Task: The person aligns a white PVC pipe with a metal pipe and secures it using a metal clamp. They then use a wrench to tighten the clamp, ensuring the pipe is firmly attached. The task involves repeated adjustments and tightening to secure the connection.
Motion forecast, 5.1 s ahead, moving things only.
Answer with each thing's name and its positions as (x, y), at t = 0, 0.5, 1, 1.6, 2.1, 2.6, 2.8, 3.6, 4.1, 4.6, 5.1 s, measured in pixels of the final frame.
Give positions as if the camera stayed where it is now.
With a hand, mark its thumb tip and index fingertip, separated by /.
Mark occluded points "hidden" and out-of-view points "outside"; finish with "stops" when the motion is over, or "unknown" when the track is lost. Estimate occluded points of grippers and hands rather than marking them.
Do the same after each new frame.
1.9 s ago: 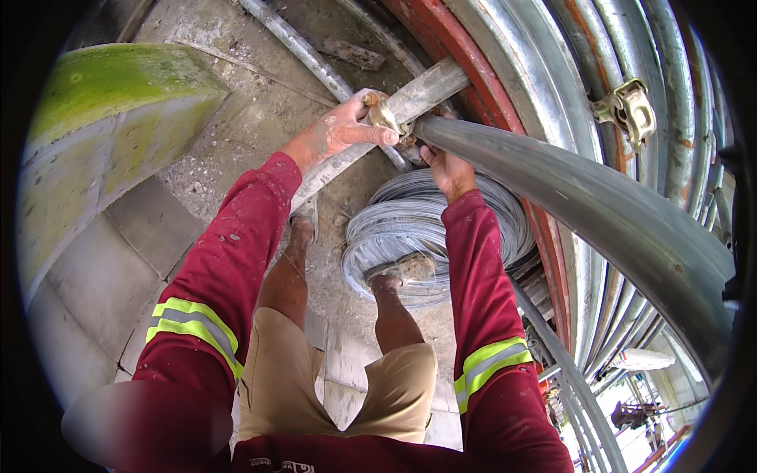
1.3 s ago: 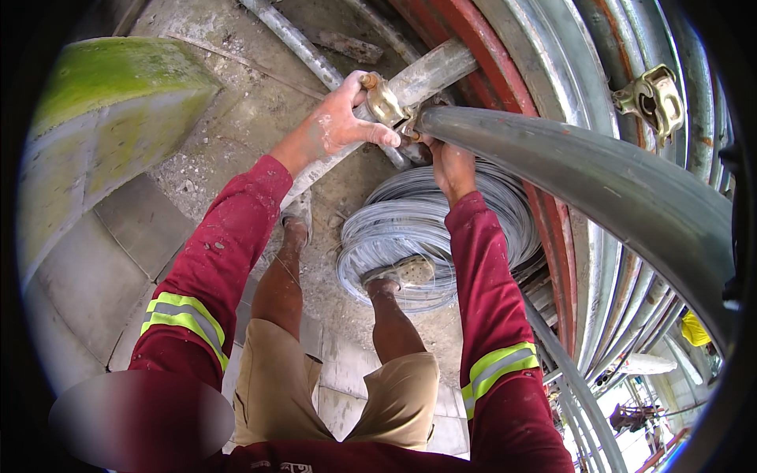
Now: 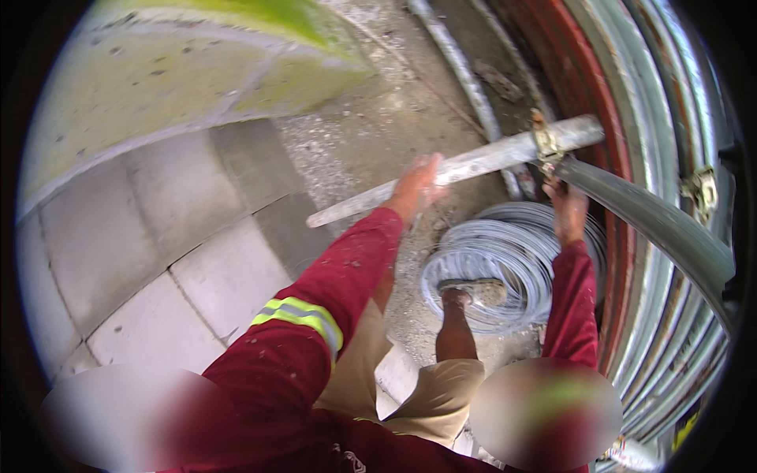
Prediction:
whitish cement-stained pipe: (450, 173) (443, 167) (445, 174) (454, 166) (450, 175) (451, 168) (450, 175) (460, 174) (456, 183) (454, 184) (461, 188)
left hand: (444, 186)/(437, 159) (442, 185)/(434, 157) (445, 197)/(437, 167) (455, 190)/(442, 154) (449, 199)/(437, 159) (453, 193)/(442, 161) (455, 197)/(444, 170) (464, 196)/(453, 162) (459, 209)/(451, 176) (450, 211)/(451, 208) (463, 214)/(451, 178)
right hand: (570, 174)/(563, 170) (569, 167)/(561, 164) (570, 170)/(563, 167) (571, 181)/(565, 174) (578, 163)/(566, 158) (581, 157)/(567, 160) (580, 159)/(564, 164) (580, 173)/(563, 170) (587, 177)/(572, 170) (589, 163)/(560, 168) (590, 175)/(569, 178)

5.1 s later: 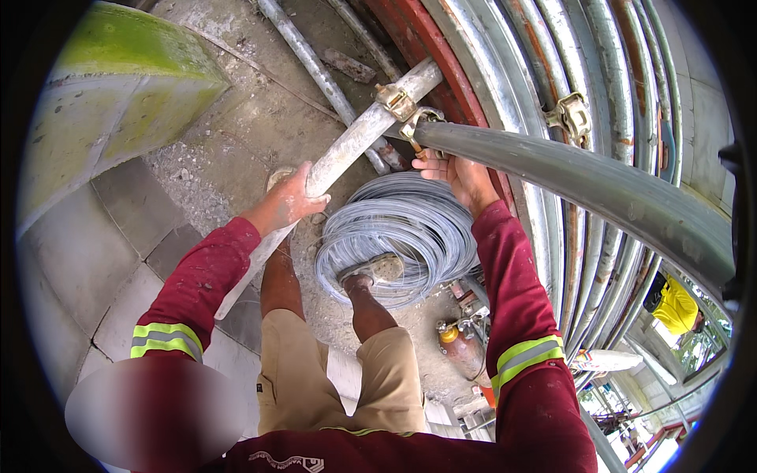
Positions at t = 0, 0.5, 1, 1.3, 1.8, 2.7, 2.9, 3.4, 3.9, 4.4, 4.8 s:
whitish cement-stained pipe: (321, 177) (321, 183) (297, 163) (318, 181) (331, 184) (333, 165) (338, 174) (316, 183) (357, 184) (343, 184) (347, 187)
ratchet wrench with pointed handle: (638, 321) (638, 321) (638, 321) (638, 321) (638, 321) (638, 321) (638, 321) (590, 300) (618, 329) (341, 243) outside
left hand: (328, 202)/(309, 171) (329, 208)/(318, 173) (295, 195)/(287, 156) (320, 212)/(311, 176) (337, 212)/(324, 187) (313, 190)/(320, 183) (332, 212)/(319, 186) (322, 211)/(302, 178) (359, 212)/(340, 181) (342, 218)/(323, 183) (346, 214)/(332, 182)
right hand: (447, 132)/(427, 140) (455, 138)/(438, 141) (446, 141)/(430, 130) (450, 143)/(430, 148) (444, 143)/(436, 148) (319, 210)/(323, 200) (452, 314)/(455, 308) (577, 310)/(573, 309) (605, 336)/(598, 335) (417, 307)/(429, 265) outside

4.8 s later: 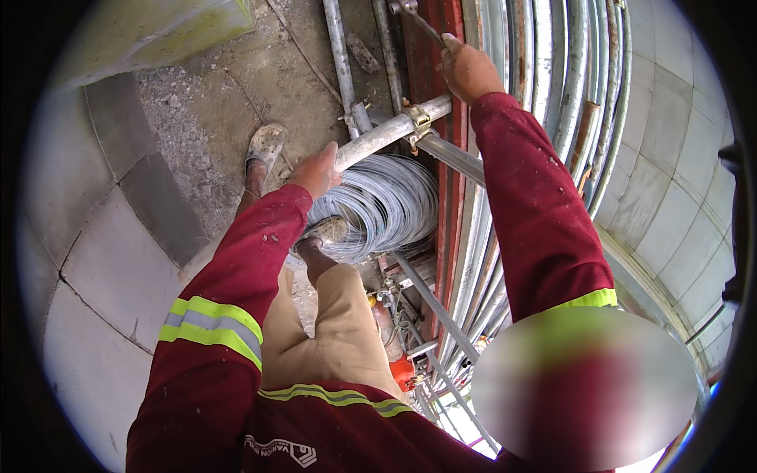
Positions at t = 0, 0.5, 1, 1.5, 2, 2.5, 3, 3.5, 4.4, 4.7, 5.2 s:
whitish cement-stained pipe: (344, 157) (340, 158) (340, 156) (322, 143) (312, 136) (315, 138) (315, 140) (316, 141) (315, 140) (318, 137) (318, 132)
ratchet wrench with pointed handle: (435, 35) (423, 51) (409, 82) (458, 260) (464, 226) stops
left hand: (338, 178)/(332, 150) (333, 177)/(329, 146) (331, 176)/(325, 145) (318, 169)/(310, 137) (311, 161)/(308, 135) (316, 162)/(313, 133) stops
right hand: (448, 48)/(446, 45) (441, 69)/(435, 67) (419, 103)/(421, 99) (456, 281)/(457, 275) (421, 220)/(423, 205) (413, 140)/(408, 133) (390, 143)/(395, 134) (392, 145)/(396, 136) (389, 145)/(387, 134) stops

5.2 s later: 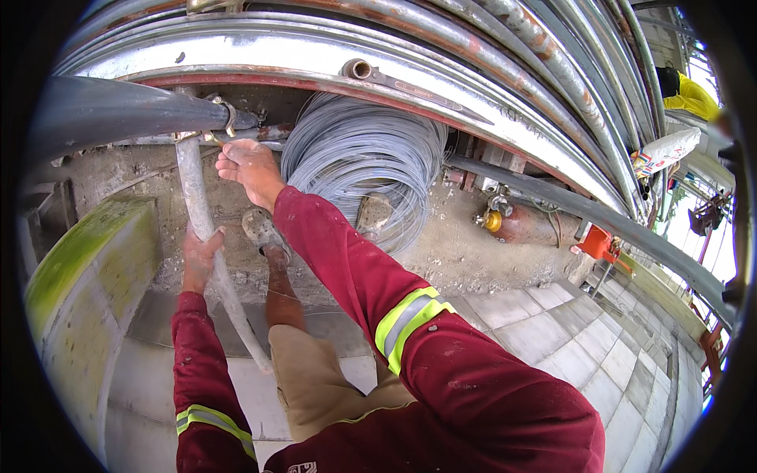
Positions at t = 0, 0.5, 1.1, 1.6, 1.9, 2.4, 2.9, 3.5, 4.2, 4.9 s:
right hand: (228, 142)/(224, 147) (206, 164)/(213, 163) (220, 150)/(215, 155) (215, 154)/(219, 156) (214, 155)/(211, 158) (236, 138)/(236, 133) (244, 128)/(235, 137) (237, 127)/(230, 133) stops

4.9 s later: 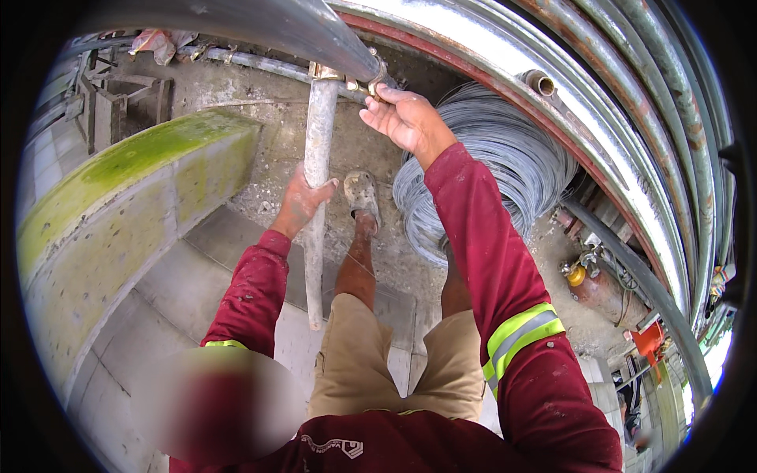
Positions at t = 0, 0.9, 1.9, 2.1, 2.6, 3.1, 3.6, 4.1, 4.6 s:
ratchet wrench with pointed handle: (564, 110) (564, 110) (564, 110) (564, 110) (566, 116) (577, 120) (456, 202) (399, 216) (427, 236)
right hand: (381, 85)/(373, 88) (378, 94)/(380, 96) (374, 101)/(373, 97) (384, 117)/(387, 108) (568, 126)/(571, 113) (574, 130)/(582, 116) (441, 207)/(439, 187) (387, 226)/(389, 210) (414, 232)/(414, 215)

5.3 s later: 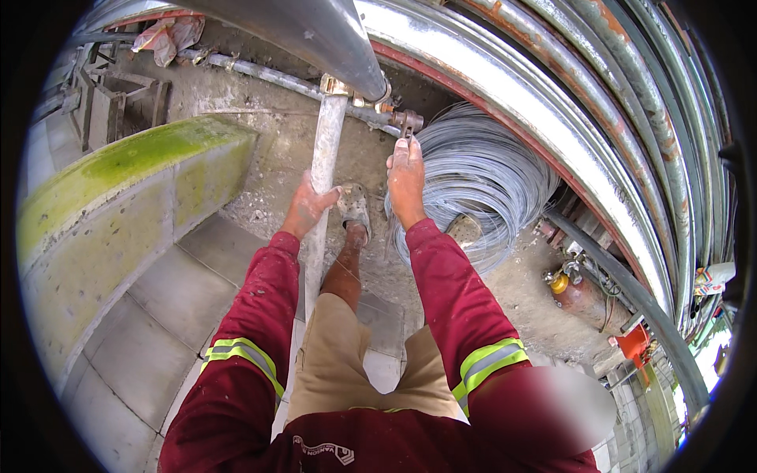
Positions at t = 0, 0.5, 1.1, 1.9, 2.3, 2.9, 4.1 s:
whitish cement-stained pipe: (322, 175) (325, 169) (331, 161) (340, 148) stops
ratchet wrench with pointed handle: (406, 144) (394, 136) (383, 149) (379, 153) (378, 149) (370, 173) (353, 164)
left hand: (339, 191)/(323, 174) (343, 184)/(328, 170) (345, 170)/(333, 162) (360, 140)/(354, 140) (396, 117)/(397, 125) (382, 109)/(400, 116) (392, 108)/(393, 115)
right hand: (403, 141)/(400, 142) (388, 131)/(400, 124) (376, 140)/(397, 130) (377, 140)/(399, 129) (375, 142)/(397, 127) (358, 179)/(351, 170) (352, 162)/(345, 166)

